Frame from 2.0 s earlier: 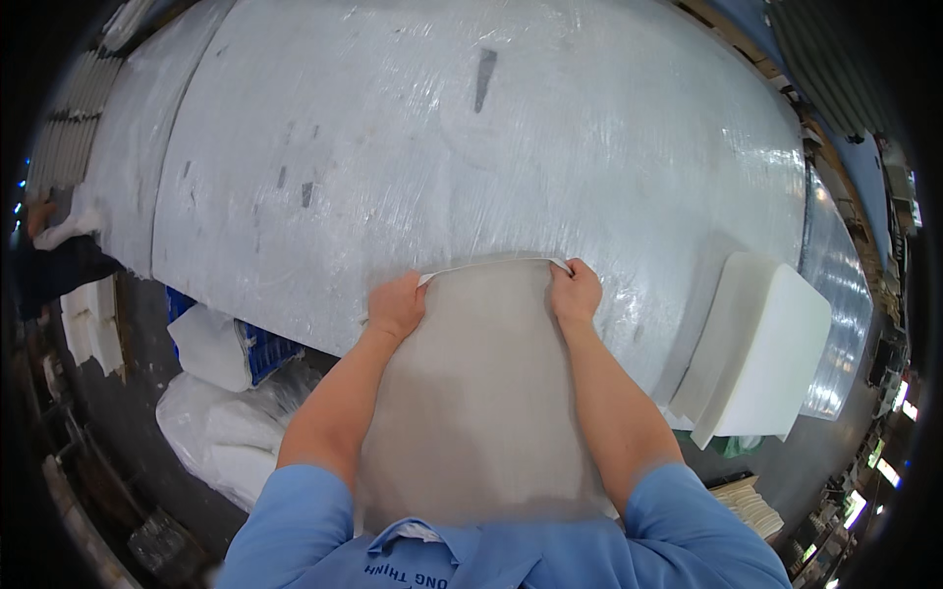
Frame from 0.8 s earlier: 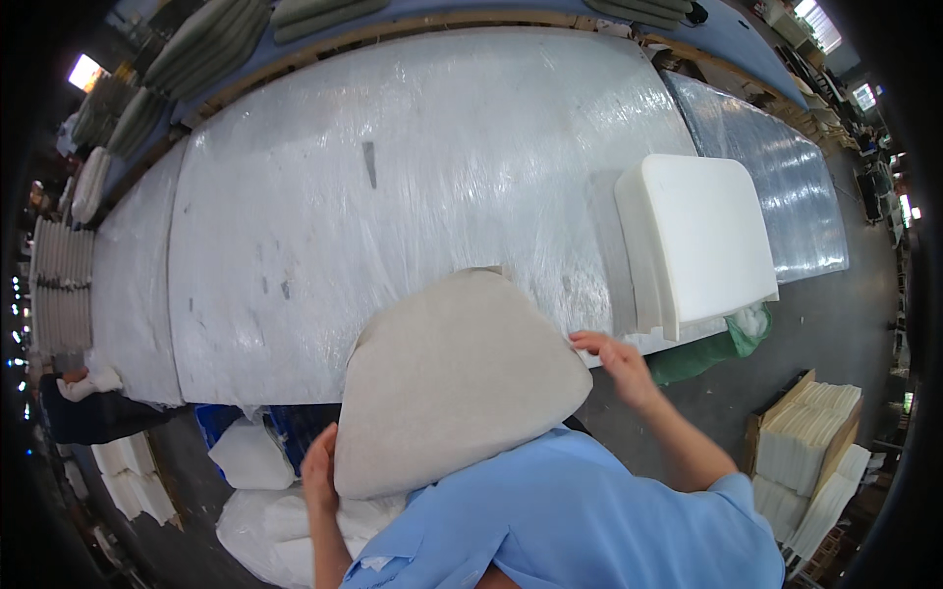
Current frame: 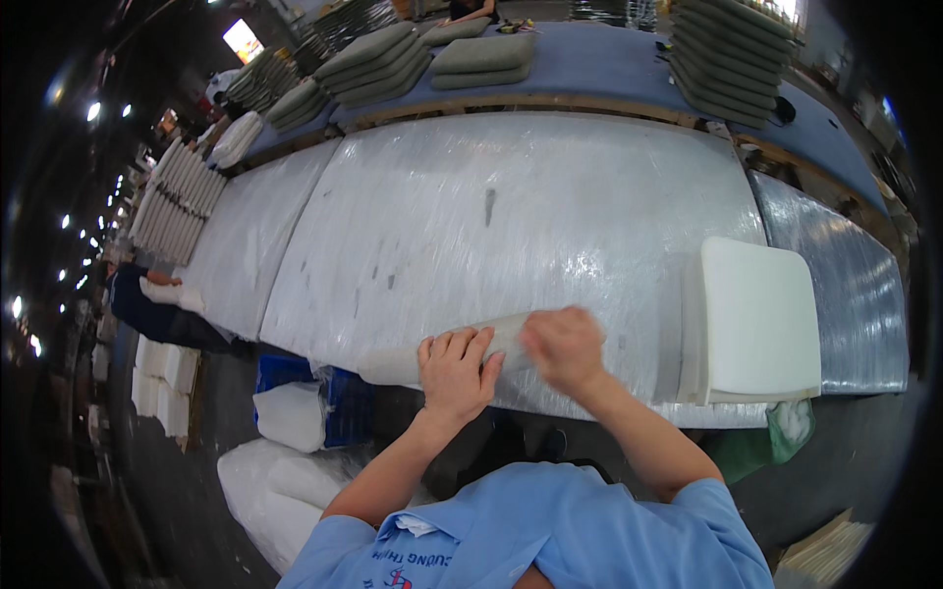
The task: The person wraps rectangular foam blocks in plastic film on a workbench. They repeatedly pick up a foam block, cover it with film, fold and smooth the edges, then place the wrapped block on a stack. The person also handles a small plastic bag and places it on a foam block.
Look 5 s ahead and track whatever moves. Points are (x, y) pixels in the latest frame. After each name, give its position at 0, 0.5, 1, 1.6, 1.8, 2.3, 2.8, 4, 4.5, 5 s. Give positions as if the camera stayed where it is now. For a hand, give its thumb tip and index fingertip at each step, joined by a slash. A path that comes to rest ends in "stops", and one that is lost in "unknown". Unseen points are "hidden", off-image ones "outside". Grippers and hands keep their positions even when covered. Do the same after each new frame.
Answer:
beige fabric-covered foam cushion: (460, 353) (477, 339) (475, 326) (503, 336) (486, 342) (504, 300) (443, 263) (478, 305) (497, 313) (496, 311)
left hand: (493, 355)/(484, 333) (374, 330)/(382, 332) (337, 325)/(370, 320) (377, 337)/(398, 327) (377, 344)/(400, 337) (432, 351)/(457, 341) (438, 331)/(413, 267) (433, 334)/(453, 289) (504, 210)/(507, 186) (514, 193)/(529, 194)
right hand: (530, 334)/(537, 325) (573, 301)/(559, 303) (603, 278)/(568, 287) (624, 304)/(618, 296) (624, 305)/(602, 306) (591, 187)/(555, 212) (472, 261)/(451, 255) (535, 175)/(543, 198) (530, 181)/(544, 205) (546, 159)/(544, 198)

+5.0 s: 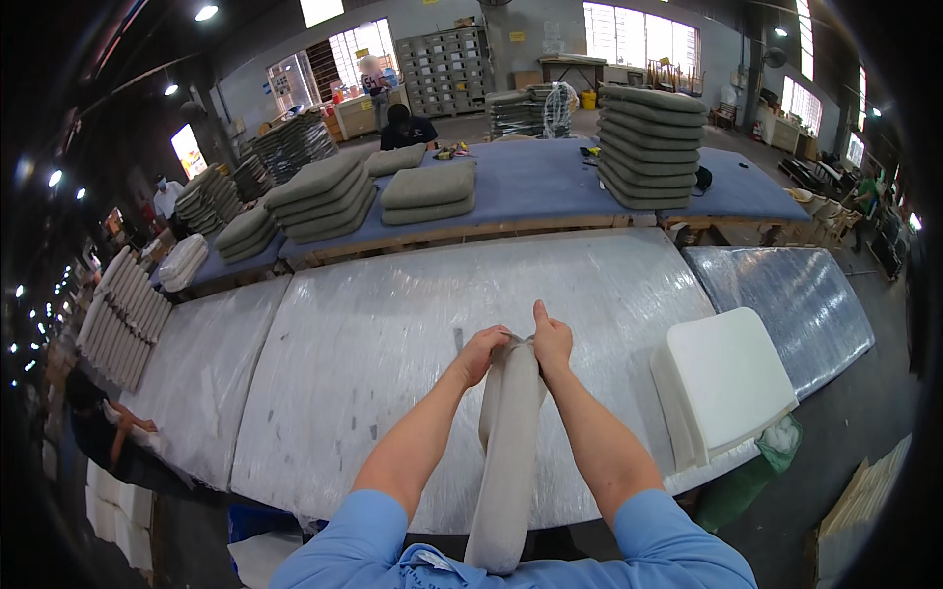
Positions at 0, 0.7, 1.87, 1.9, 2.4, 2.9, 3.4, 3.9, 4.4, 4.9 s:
beige fabric-covered foam cushion: (508, 449) (506, 457) (490, 461) (485, 463) (479, 474) (477, 465) (493, 452) (561, 463) (508, 516) (509, 532)
left hand: (507, 336)/(519, 335) (516, 336)/(527, 350) (508, 346)/(510, 354) (502, 345)/(504, 353) (498, 338)/(501, 345) (496, 342)/(498, 349) (491, 338)/(496, 347) (464, 463)/(476, 463) (433, 514)/(431, 497) (482, 475)/(476, 454)
right hand: (533, 300)/(534, 337) (521, 307)/(528, 325) (516, 315)/(510, 326) (515, 322)/(509, 331) (467, 438)/(469, 434) (468, 393)/(469, 400) (478, 433)/(477, 440) (671, 412)/(653, 418) (576, 491)/(575, 486) (557, 449)/(560, 443)

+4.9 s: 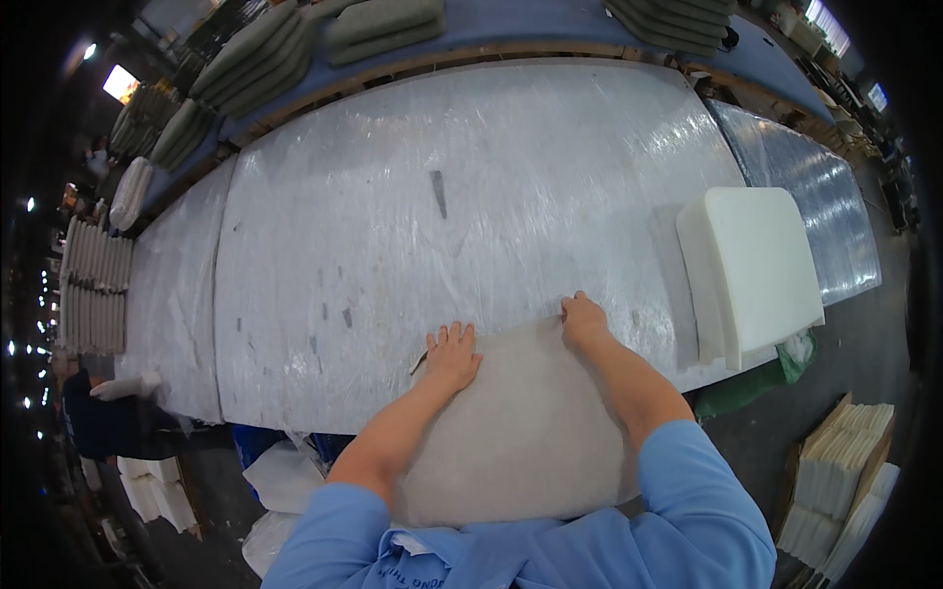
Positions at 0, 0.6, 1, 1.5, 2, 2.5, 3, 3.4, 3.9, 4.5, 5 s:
beige fabric-covered foam cushion: (516, 424) (516, 415) (519, 424) (537, 422) (496, 354) (516, 362) (511, 363) (507, 389) (503, 421) (513, 422) (517, 422)
left hand: (480, 355)/(470, 328) (481, 336)/(478, 332) (476, 334)/(475, 327) (369, 460)/(393, 453) (315, 344)/(361, 334) (359, 371)/(375, 356) (483, 372)/(467, 349) (481, 384)/(465, 379) (470, 453)/(468, 426) (489, 413)/(475, 386) (494, 371)/(476, 348)
right hand: (566, 318)/(570, 311) (570, 304)/(568, 306) (561, 303)/(561, 303) (671, 409)/(637, 409) (673, 285)/(615, 295) (672, 290)/(630, 299) (666, 286)/(632, 300) (530, 423)/(519, 362) (563, 478)/(551, 435) (521, 415)/(527, 383) (505, 389)/(514, 361)

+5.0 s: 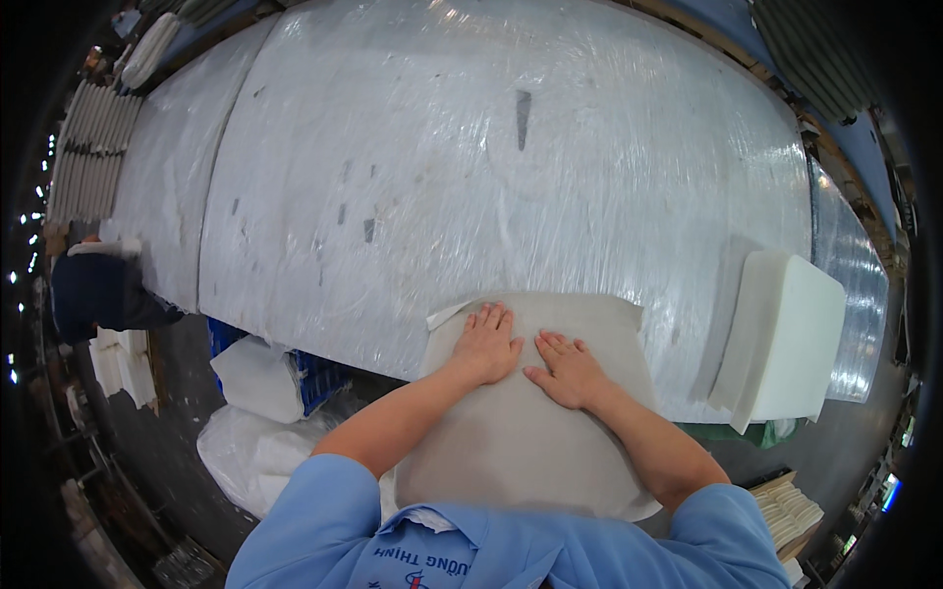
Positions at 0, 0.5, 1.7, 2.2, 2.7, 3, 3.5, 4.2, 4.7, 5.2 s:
beige fabric-covered foam cushion: (528, 405) (527, 405) (524, 399) (523, 396) (522, 390) (524, 394) (524, 394) (551, 393) (567, 356) (577, 366)
left hand: (520, 342)/(506, 308) (517, 305)/(513, 297) (509, 301)/(513, 293) (513, 293)/(513, 289) (489, 294)/(474, 296) (485, 293)/(476, 294) (483, 299)/(475, 289) (360, 357)/(415, 348) (369, 308)/(410, 296) (386, 308)/(433, 286)
right hand: (529, 370)/(543, 336) (526, 354)/(538, 322) (553, 289)/(552, 293) (554, 283)/(554, 284) (590, 288)/(595, 289) (592, 284)/(595, 286) (583, 298)/(587, 285) (741, 352)/(710, 347) (743, 296)/(717, 296) (722, 358)/(704, 343)

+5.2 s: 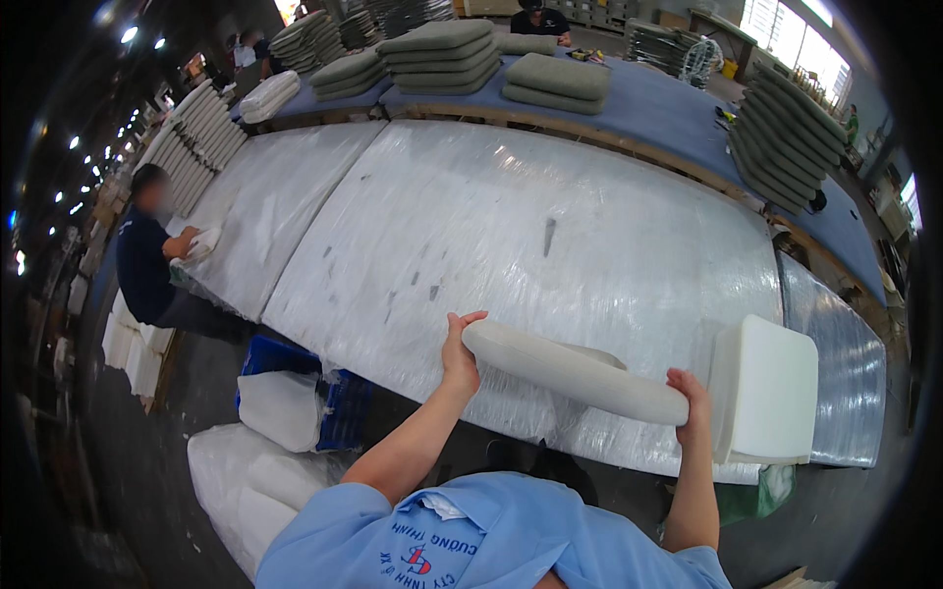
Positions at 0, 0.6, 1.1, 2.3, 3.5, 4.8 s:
beige fabric-covered foam cushion: (572, 373) (625, 371) (604, 405) (615, 441) (566, 417) (590, 566)
left hand: (452, 312)/(481, 310) (629, 302)/(635, 309) (646, 379)/(651, 348) (608, 399)/(607, 403) (493, 392)/(506, 384) (557, 541)/(555, 519)
right hand: (684, 373)/(671, 371) (645, 371)/(657, 348) (672, 381)/(690, 367) (745, 413)/(737, 410) (638, 433)/(644, 416) (612, 483)/(571, 450)

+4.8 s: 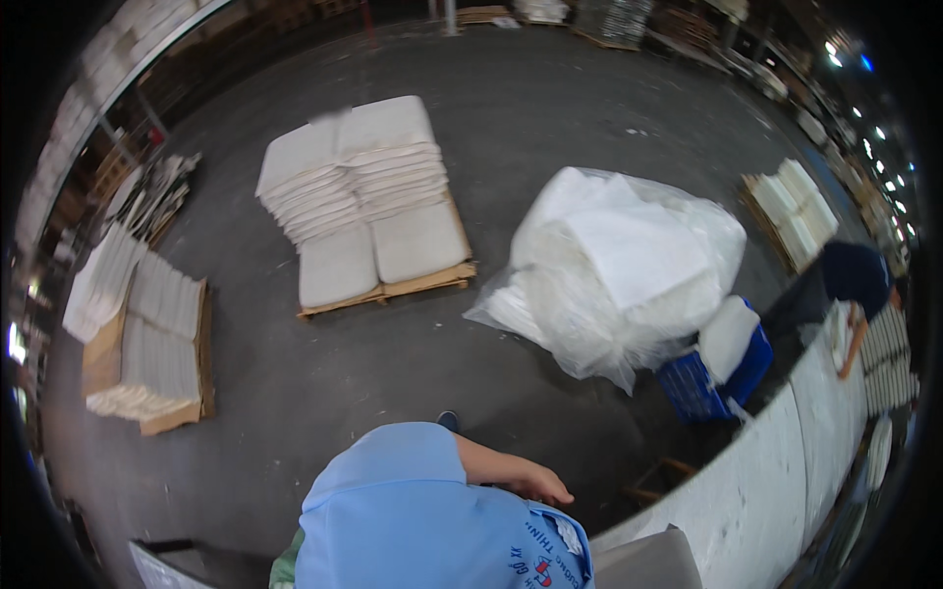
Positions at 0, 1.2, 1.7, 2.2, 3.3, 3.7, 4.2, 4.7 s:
beige fabric-covered foam cushion: (645, 564) (418, 324) (333, 259) (313, 233) (332, 251) (332, 257) (341, 260) (341, 260)
left hand: (575, 505)/(567, 505) (348, 317)/(359, 331) (278, 272)/(275, 283) (286, 322)/(290, 334) (302, 286)/(298, 297) (299, 295)/(288, 303) (290, 291)/(291, 302) (319, 264)/(317, 271)
right hand: outside (487, 279)/(489, 288) (380, 237)/(390, 243) (408, 271)/(423, 283) (361, 275)/(376, 276) (360, 275)/(379, 275) (397, 317)/(421, 323) (316, 422)/(309, 432)

